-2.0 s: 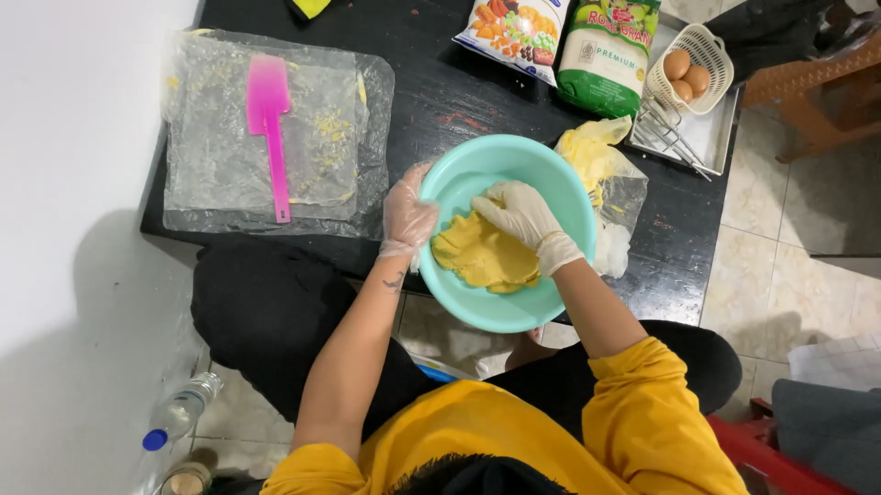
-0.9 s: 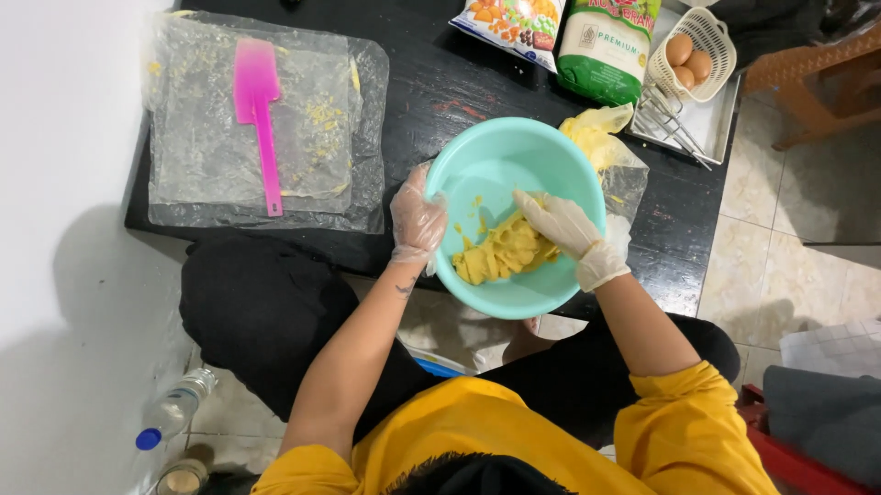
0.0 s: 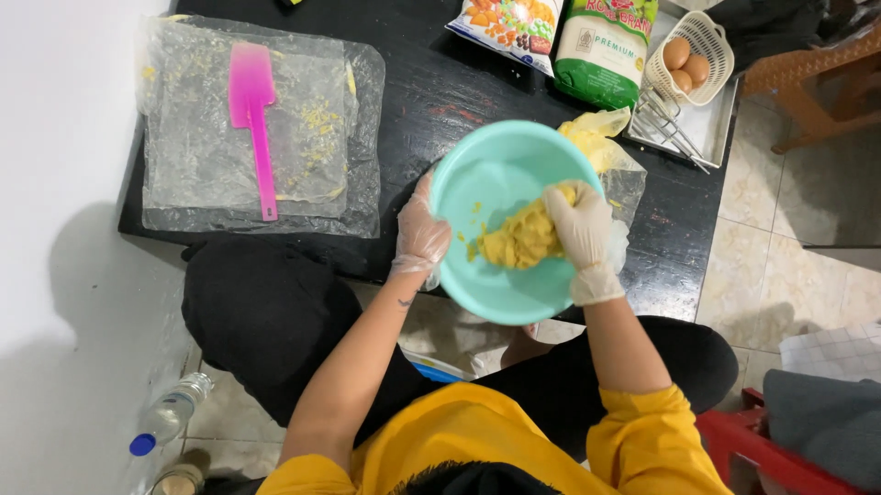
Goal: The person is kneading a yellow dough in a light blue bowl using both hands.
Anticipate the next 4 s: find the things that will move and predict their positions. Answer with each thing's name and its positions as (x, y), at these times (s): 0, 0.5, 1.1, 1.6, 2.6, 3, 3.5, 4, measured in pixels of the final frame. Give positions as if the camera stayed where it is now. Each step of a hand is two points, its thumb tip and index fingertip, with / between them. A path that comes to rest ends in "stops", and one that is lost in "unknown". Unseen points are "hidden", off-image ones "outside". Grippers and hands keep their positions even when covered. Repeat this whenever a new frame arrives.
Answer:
yellow dough: (526, 235) (508, 233) (505, 224) (497, 212) (493, 219) (493, 218) (488, 224) (482, 225)
light blue plastic bowl: (518, 223) (517, 216) (514, 208) (516, 205) (512, 223) stops
left hand: (445, 220)/(435, 167) (444, 222)/(440, 176) (437, 208)/(440, 156) (444, 213)/(445, 160) (447, 229)/(437, 172) (444, 232)/(438, 177) (453, 205)/(433, 166) (442, 200)/(435, 164)
right hand: (543, 197)/(550, 199) (481, 270)/(481, 225) (479, 274)/(463, 233) (455, 217)/(483, 202) (476, 239)/(508, 250) (457, 218)/(489, 244) (484, 213)/(515, 189) (467, 206)/(489, 181)

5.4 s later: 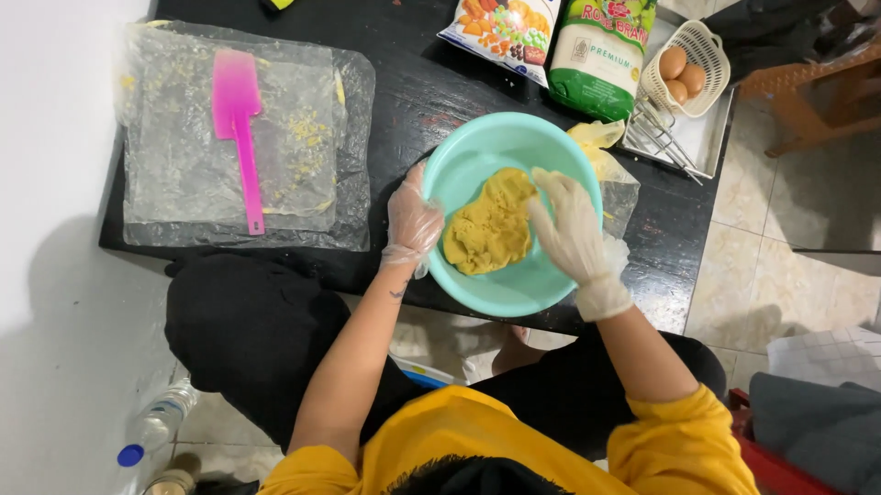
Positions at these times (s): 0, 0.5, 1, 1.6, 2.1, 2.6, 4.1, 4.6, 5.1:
yellow dough: (491, 224) (475, 238) (490, 244) (484, 259) (484, 245) (487, 225) stops
left hand: (435, 199)/(429, 163) (437, 198)/(431, 163) (435, 204)/(436, 161) (439, 210)/(439, 159) (441, 213)/(436, 167) (443, 223)/(428, 168) (429, 209)/(409, 175) stops
right hand: (530, 206)/(535, 174) (477, 216)/(486, 204) (512, 190)/(485, 189) (478, 281)/(467, 249) (452, 204)/(474, 194) (514, 219)/(558, 144) (590, 261)/(602, 262) (604, 265)/(613, 263) (628, 264)/(635, 259)

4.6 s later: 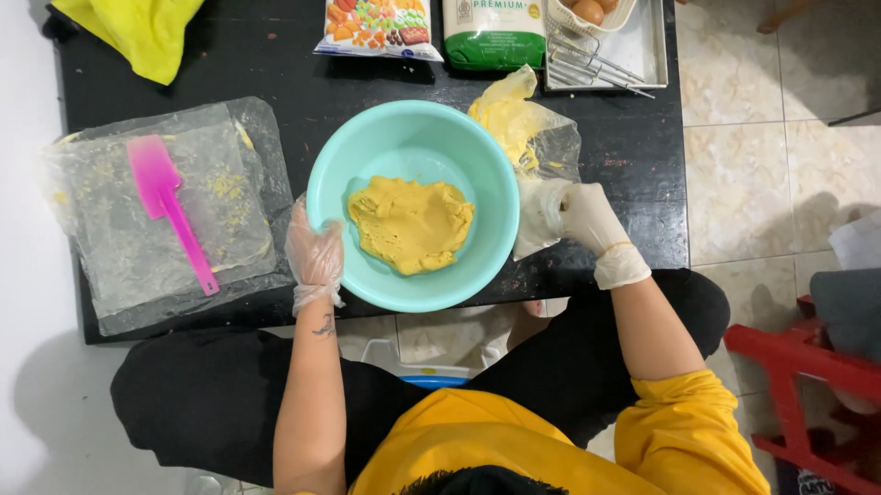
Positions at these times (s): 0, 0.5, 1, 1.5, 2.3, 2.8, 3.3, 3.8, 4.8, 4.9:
yellow dough: (412, 223) (412, 223) (412, 223) (412, 223) (412, 223) (412, 223) (412, 223) (413, 222) (444, 250) (443, 255)
light blue plastic bowl: (413, 206) (412, 204) (417, 206) (416, 205) (418, 205) (417, 205) (418, 205) (420, 205) (441, 221) (438, 220)
left hand: (335, 221)/(316, 194) (336, 220)/(317, 194) (339, 221)/(320, 194) (341, 218)/(322, 193) (341, 216)/(324, 191) (342, 215)/(324, 192) (342, 216)/(325, 192) (340, 212)/(327, 194) (359, 218)/(347, 190) (358, 217)/(346, 187)
right hand: (553, 219)/(563, 215) (568, 213)/(575, 205) (431, 222)/(438, 207) (435, 223)/(423, 214) (378, 209)/(380, 215) (424, 190)/(415, 183) (419, 220)/(404, 211) (359, 190)/(369, 172) (387, 310)/(406, 296) (421, 305)/(434, 294)

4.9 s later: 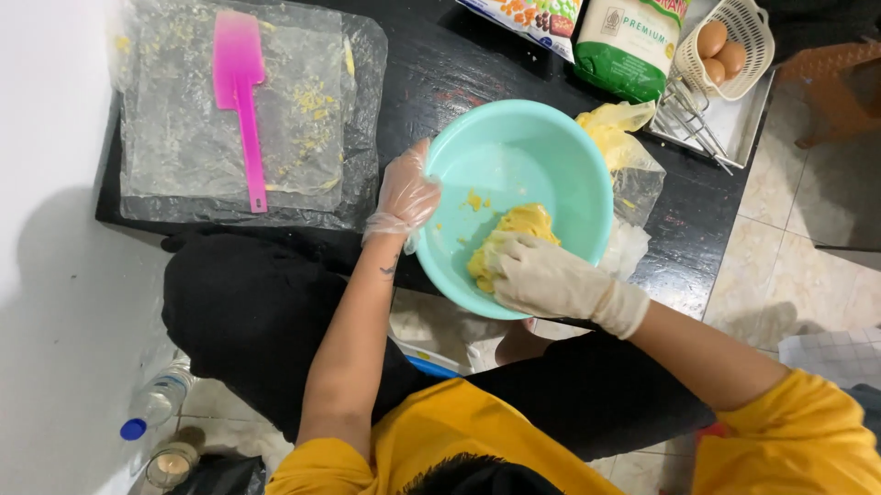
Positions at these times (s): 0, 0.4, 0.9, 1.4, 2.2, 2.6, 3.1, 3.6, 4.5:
yellow dough: (512, 245) (496, 222) (486, 215) (491, 235) (519, 243) (536, 216) (499, 203) (498, 206) (504, 239)
right hand: (491, 289)/(506, 282) (479, 271)/(451, 243) (439, 197)/(466, 177) (482, 312)/(486, 260) (480, 291)/(500, 287) (514, 257)/(488, 238) (436, 208)/(462, 194) (494, 217)/(519, 157) (529, 246)/(550, 213)

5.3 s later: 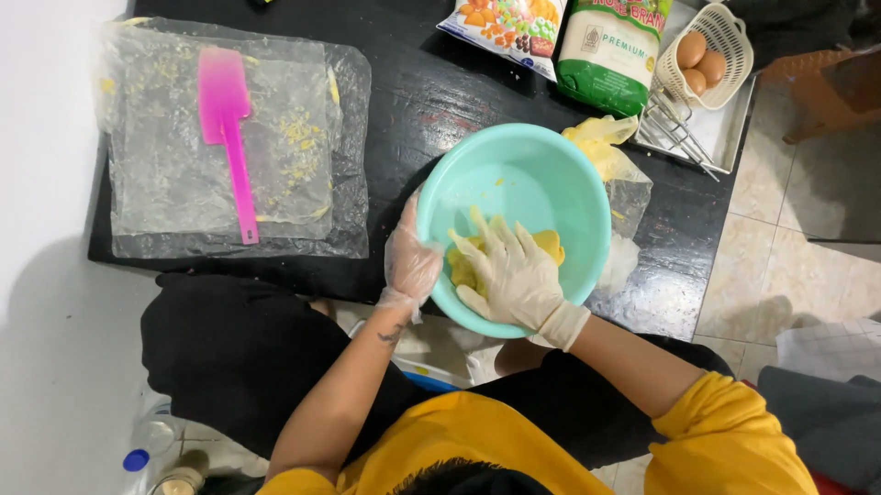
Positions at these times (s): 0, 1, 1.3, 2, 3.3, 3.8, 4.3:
yellow dough: (504, 260) (479, 245) (464, 292) (463, 256) (484, 268) stops
light blue plastic bowl: (513, 231) (495, 224) (499, 272) (490, 222) (505, 225) stops
left hand: (450, 235)/(436, 180) (414, 205)/(418, 157) (420, 233)/(387, 194) (430, 156)/(436, 119) (427, 186)/(432, 149) (429, 187)/(434, 153) (428, 190)/(437, 154)
right hand: (458, 285)/(456, 229) (432, 272)/(462, 226) (472, 292)/(469, 247) (463, 277)/(444, 258) (511, 209)/(501, 198) (521, 204)/(480, 190) (544, 233)/(513, 221)

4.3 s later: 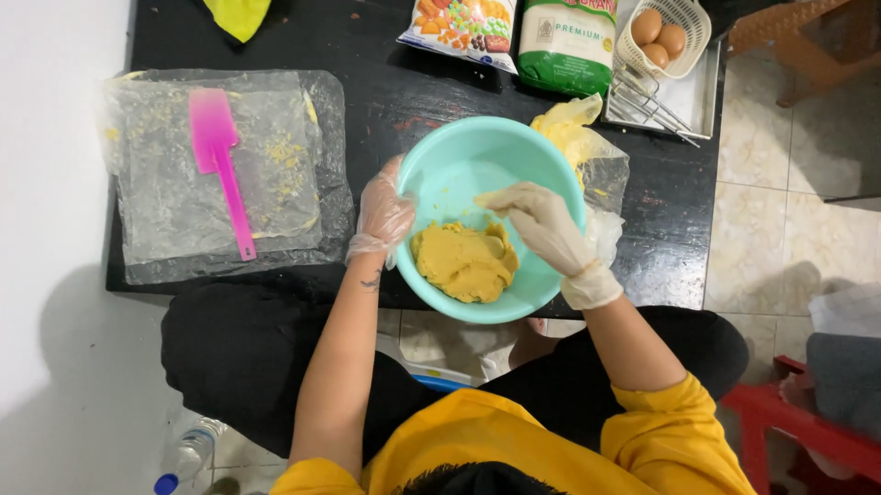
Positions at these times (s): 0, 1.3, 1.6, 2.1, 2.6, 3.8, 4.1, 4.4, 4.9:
yellow dough: (465, 261) (465, 261) (465, 261) (465, 261) (465, 261) (465, 261) (465, 261) (462, 258) (455, 238)
right hand: (517, 217)/(486, 209) (655, 241)/(649, 226) (582, 250)/(589, 247) (582, 239)/(594, 245) (646, 235)/(647, 232) (532, 182)/(530, 167) (492, 205)/(475, 179) (483, 223)/(466, 231) (426, 266)/(399, 208)

